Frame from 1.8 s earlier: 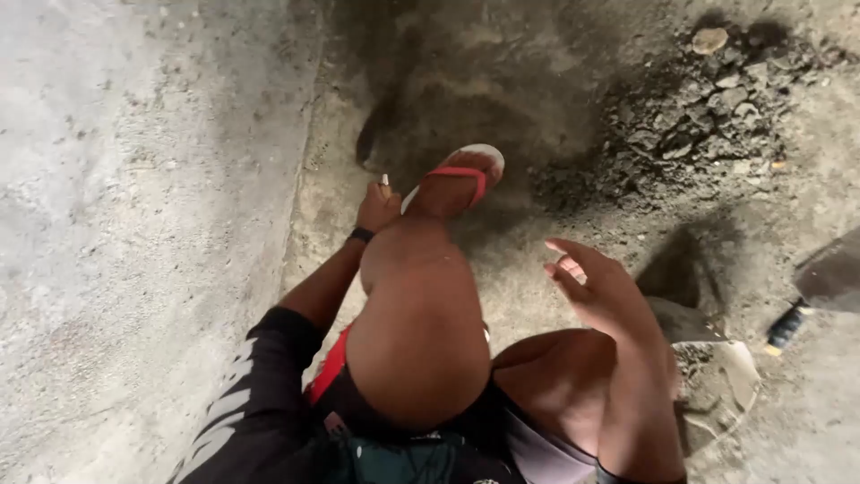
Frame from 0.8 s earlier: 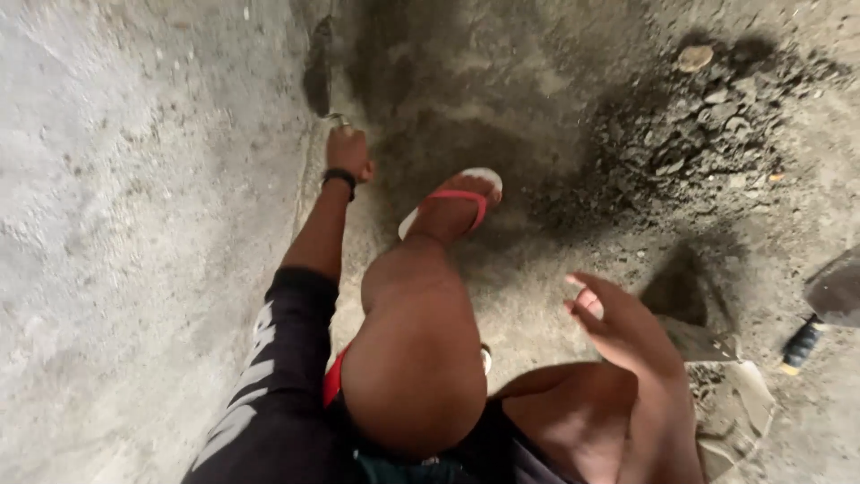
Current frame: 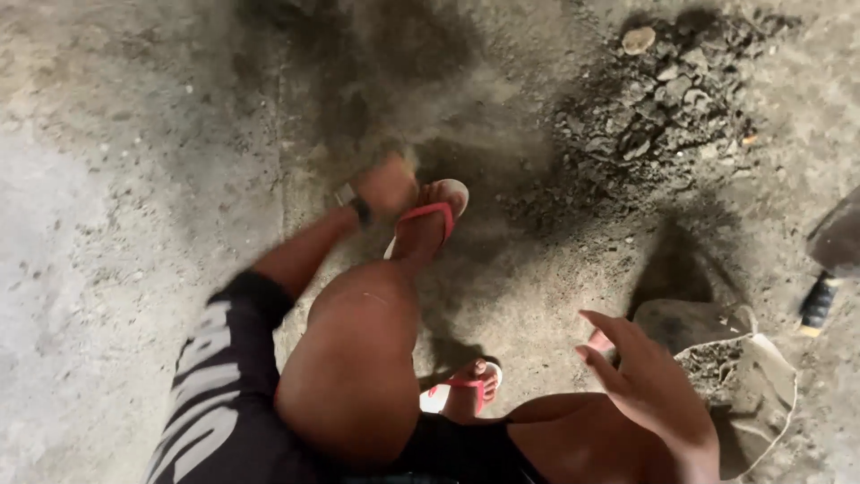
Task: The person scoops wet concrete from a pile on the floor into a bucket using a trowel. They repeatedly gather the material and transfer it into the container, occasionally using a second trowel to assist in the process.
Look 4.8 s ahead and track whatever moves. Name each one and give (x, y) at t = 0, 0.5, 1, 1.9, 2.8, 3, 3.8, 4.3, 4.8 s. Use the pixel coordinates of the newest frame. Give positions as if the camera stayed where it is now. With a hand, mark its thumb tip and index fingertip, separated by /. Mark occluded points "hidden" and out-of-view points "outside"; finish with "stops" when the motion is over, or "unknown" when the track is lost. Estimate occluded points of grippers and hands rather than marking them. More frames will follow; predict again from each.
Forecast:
pointed steel trowel with wooden handle: (400, 132) (412, 41) outside outside outside outside outside (595, 85) (525, 111)
left hand: (406, 193)/(394, 203) (420, 98)/(412, 94) (418, 7)/outside outside outside outside (561, 41)/(557, 23) (552, 145)/(553, 128) (487, 153)/(477, 150)
right hand: (579, 350)/(577, 316) (631, 385)/(633, 351) (633, 383)/(639, 360) (597, 385)/(606, 374) (599, 412)/(609, 390) (605, 420)/(614, 398) (618, 458)/(649, 428) (630, 468)/(643, 432) (667, 479)/(679, 438)

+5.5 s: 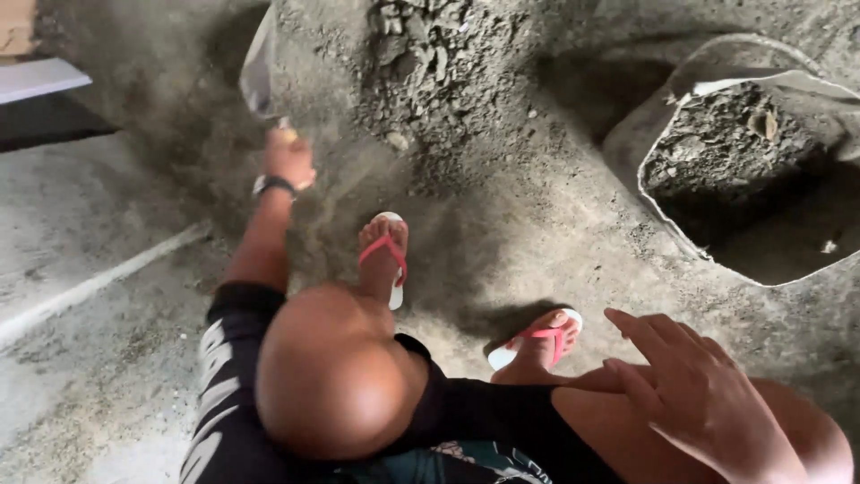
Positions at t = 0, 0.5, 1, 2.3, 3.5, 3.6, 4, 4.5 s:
pointed steel trowel with wooden handle: (262, 83) (357, 138) (218, 135) (315, 194) (472, 165) (536, 170) (744, 188) (485, 203)
left hand: (296, 145)/(291, 140) (385, 197)/(372, 194) (234, 142)/(245, 153) (329, 243)/(317, 251) (431, 249)/(423, 246) (474, 259)/(467, 257) (641, 234)/(639, 210) (509, 293)/(506, 288)
right hand: (616, 373)/(609, 314) (512, 350)/(494, 309) (407, 398)/(404, 393) (451, 395)/(444, 368) (451, 403)/(451, 388) (456, 406)/(450, 383) (497, 371)/(488, 351) (403, 423)/(416, 414)

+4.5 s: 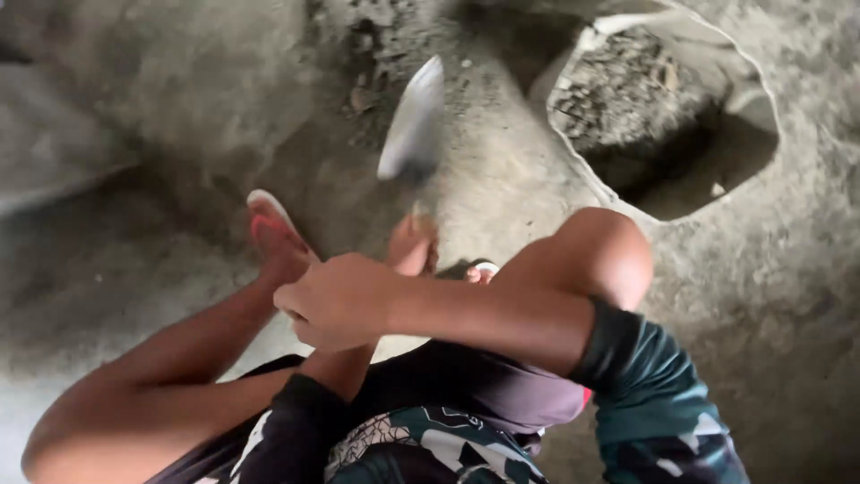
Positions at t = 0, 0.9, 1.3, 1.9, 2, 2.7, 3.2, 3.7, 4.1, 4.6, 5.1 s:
pointed steel trowel with wooden handle: (411, 145) (396, 86) (469, 74) (572, 89) (483, 92) (382, 67) (449, 103) (626, 124) (413, 173) (424, 27) (408, 69)
left hand: (433, 236)/(431, 232) (414, 127)/(408, 135) (458, 154)/(451, 150) (526, 184)/(516, 174) (480, 198)/(458, 176) (408, 115)/(399, 126) (449, 177)/(445, 178) (565, 195)/(558, 182) (432, 227)/(434, 235) (457, 59)/(452, 72) (422, 125)/(414, 131)
right hand: (295, 318)/(312, 315) (298, 278)/(307, 291) (264, 290)/(287, 272) (261, 266)/(252, 277) (249, 279)/(261, 289) (269, 267)/(276, 301) (263, 276)/(277, 306) (273, 286)/(266, 296) (258, 280)/(286, 300) (287, 269)/(285, 308) (277, 266)/(286, 301)

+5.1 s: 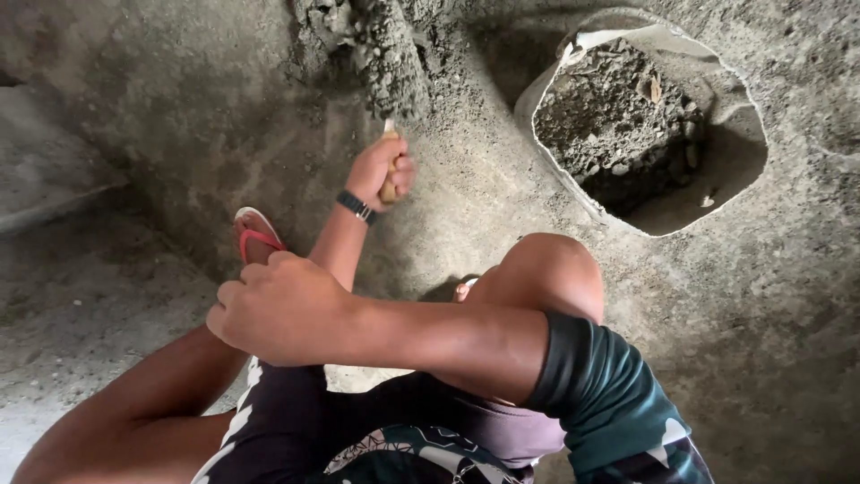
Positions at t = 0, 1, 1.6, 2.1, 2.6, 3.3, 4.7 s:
pointed steel trowel with wooden handle: (392, 89) (584, 125) (428, 188) (474, 186) (402, 193) (385, 158) (436, 67)
left hand: (408, 143)/(399, 150) (527, 195)/(519, 188) (387, 222)/(378, 212) (437, 197)/(420, 197) (364, 216)/(353, 214) (349, 192)/(354, 182) (420, 100)/(413, 111)
right hand: (254, 291)/(262, 327) (244, 305)/(244, 336) (225, 339)/(238, 355) unknown

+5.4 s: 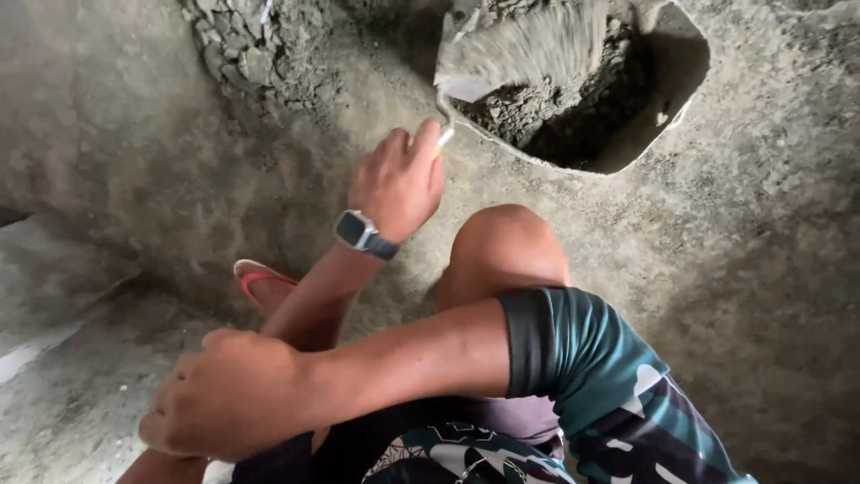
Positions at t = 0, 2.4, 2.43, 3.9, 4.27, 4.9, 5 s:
pointed steel trowel with wooden handle: (481, 74) (96, 60) (97, 60) (112, 23) (108, 25) (104, 14) (105, 41)
left hand: (430, 147)/(436, 122) (103, 84)/(103, 94) (103, 89)/(103, 94) (123, 41)/(127, 50) (125, 36)/(126, 28) (120, 30)/(120, 31) (98, 17)/(101, 25)

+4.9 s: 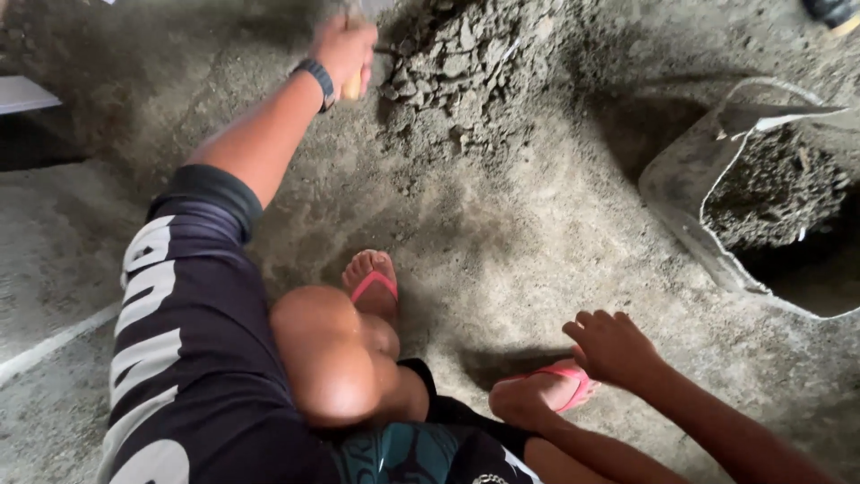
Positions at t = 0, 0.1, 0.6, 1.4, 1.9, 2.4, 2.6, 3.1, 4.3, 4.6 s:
pointed steel trowel with wooden handle: (363, 11) (349, 36) (384, 25) (292, 70) (278, 32) (215, 18) (230, 17) (267, 27) (240, 26) (282, 35)
left hand: (370, 32)/(366, 31) (358, 12)/(355, 20) (388, 61)/(389, 68) (301, 132)/(287, 124) (300, 80)/(293, 91) (274, 55)/(275, 50) (277, 62)/(275, 58) (290, 64)/(295, 61) (296, 72)/(303, 69) (301, 71)/(306, 75)

